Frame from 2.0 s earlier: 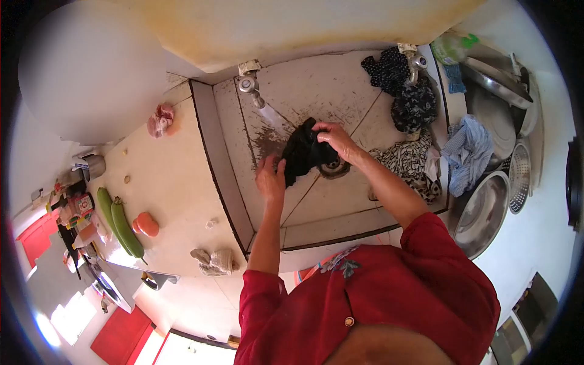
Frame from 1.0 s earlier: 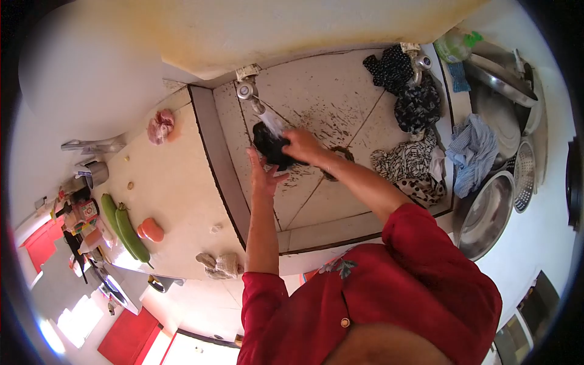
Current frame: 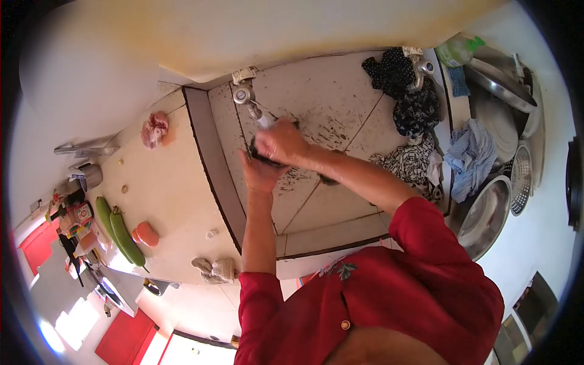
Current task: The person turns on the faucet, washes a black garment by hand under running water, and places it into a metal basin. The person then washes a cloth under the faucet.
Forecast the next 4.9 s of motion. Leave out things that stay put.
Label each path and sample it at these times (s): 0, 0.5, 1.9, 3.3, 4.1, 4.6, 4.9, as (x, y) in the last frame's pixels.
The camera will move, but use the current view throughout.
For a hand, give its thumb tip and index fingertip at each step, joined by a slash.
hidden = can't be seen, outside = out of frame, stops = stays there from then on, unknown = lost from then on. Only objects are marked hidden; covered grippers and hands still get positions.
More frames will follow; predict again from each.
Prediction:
black garment: (265, 157) (284, 137) (301, 137) (300, 127) (295, 143) (276, 151) (283, 132)
left hand: (247, 148)/(265, 136) (293, 156)/(273, 135) (290, 147)/(262, 133) (276, 167)/(271, 158) (286, 150)/(280, 144) (284, 131)/(291, 124) (221, 156)/(222, 150)
right hand: (260, 153)/(264, 146) (279, 113)/(280, 102) (271, 151)/(270, 145) (317, 109)/(315, 97) (302, 122)/(300, 112) (281, 161)/(282, 147) (309, 80)/(312, 74)

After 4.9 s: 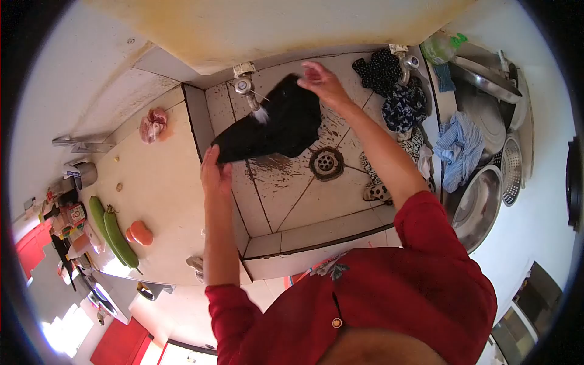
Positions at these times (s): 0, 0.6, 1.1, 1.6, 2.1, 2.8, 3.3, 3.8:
black garment: (278, 126) (283, 121) (288, 127) (284, 128) (274, 141) (278, 159) (294, 158) (294, 157)
left hand: (218, 150)/(219, 145) (276, 144)/(269, 140) (225, 158)/(225, 155) (294, 141)/(291, 131) (282, 132)/(297, 135) (262, 178)/(255, 174) (231, 151)/(227, 151) (233, 179)/(225, 177)
right hand: (303, 77)/(306, 72) (301, 140)/(309, 156) (344, 120)/(340, 124) (316, 122)/(321, 118) (287, 171)/(294, 154) (318, 183)/(311, 167) (326, 135)/(327, 133) (300, 220)/(292, 211)

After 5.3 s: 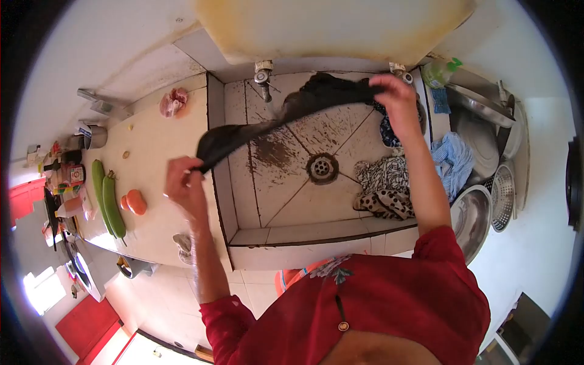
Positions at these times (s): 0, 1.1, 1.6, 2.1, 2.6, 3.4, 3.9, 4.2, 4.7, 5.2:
black garment: (297, 105) (280, 135) (293, 128) (287, 130) (279, 131) (278, 123) (274, 122) (278, 127) (272, 130) (457, 178)
left hand: (195, 173)/(197, 163) (263, 116)/(283, 120) (261, 128)/(273, 128) (278, 143)/(268, 136) (266, 118)/(262, 112) (262, 103)/(272, 96) (282, 102)/(278, 103) (279, 98)/(279, 104) (272, 107)/(271, 114) (275, 87)/(282, 67)
right hand: (375, 96)/(371, 84) (270, 157)/(266, 146) (266, 131)/(271, 129) (280, 106)/(288, 109) (277, 109)/(271, 115) (275, 115)/(269, 121) (264, 127)/(270, 122) (270, 126)/(271, 130) (269, 137)/(278, 131) (444, 183)/(458, 175)

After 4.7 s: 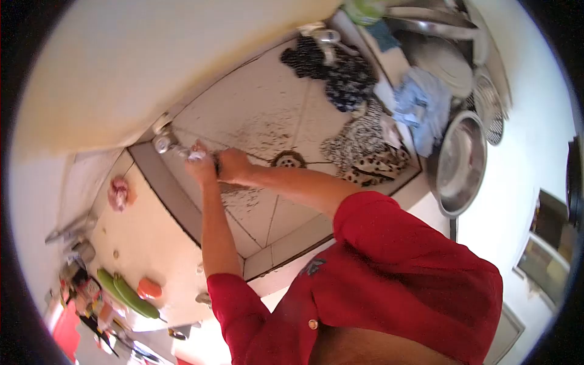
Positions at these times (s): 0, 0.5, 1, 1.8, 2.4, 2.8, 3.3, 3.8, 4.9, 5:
black garment: (216, 164) (439, 135) (446, 161) (446, 161) (446, 161) hidden hidden hidden hidden hidden
pale yellow cloth: (359, 111) (359, 111) (359, 111) (336, 148) (223, 160) (237, 164) (237, 165) (237, 166) (237, 168) (234, 162)
metal faucet lever handle: (162, 144) (172, 141) (177, 143) (175, 142) (167, 143) (163, 144) stops
left hand: (203, 143)/(206, 148) (181, 147)/(172, 122) (180, 150)/(183, 124) (183, 140)/(179, 128) (189, 130)/(173, 132) (248, 170)/(224, 160) stops
right hand: (216, 176)/(222, 164) (425, 149)/(439, 129) (464, 154)/(472, 141) (349, 143)/(353, 145) (240, 164)/(232, 144) (227, 151)/(221, 141) (227, 167)/(225, 162) (211, 150)/(208, 146) (210, 154)/(211, 152) (214, 146)/(214, 142)

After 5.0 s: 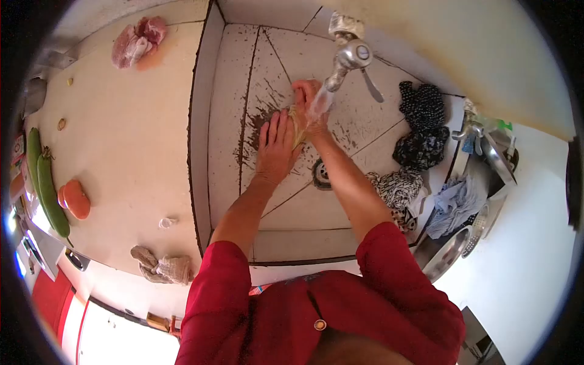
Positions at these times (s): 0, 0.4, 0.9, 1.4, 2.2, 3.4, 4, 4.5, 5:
pale yellow cloth: (298, 128) (297, 127) (298, 129) (308, 122) (298, 136) (295, 133) (315, 119) (304, 131) hidden
right hand: (296, 95)/(295, 91) (294, 94)/(297, 83) (297, 91)/(301, 85) (307, 148)/(310, 130) (290, 99)/(290, 90) (290, 101)/(292, 89) (292, 137)/(292, 128) (289, 141)/(290, 127) (283, 129)/(284, 115)

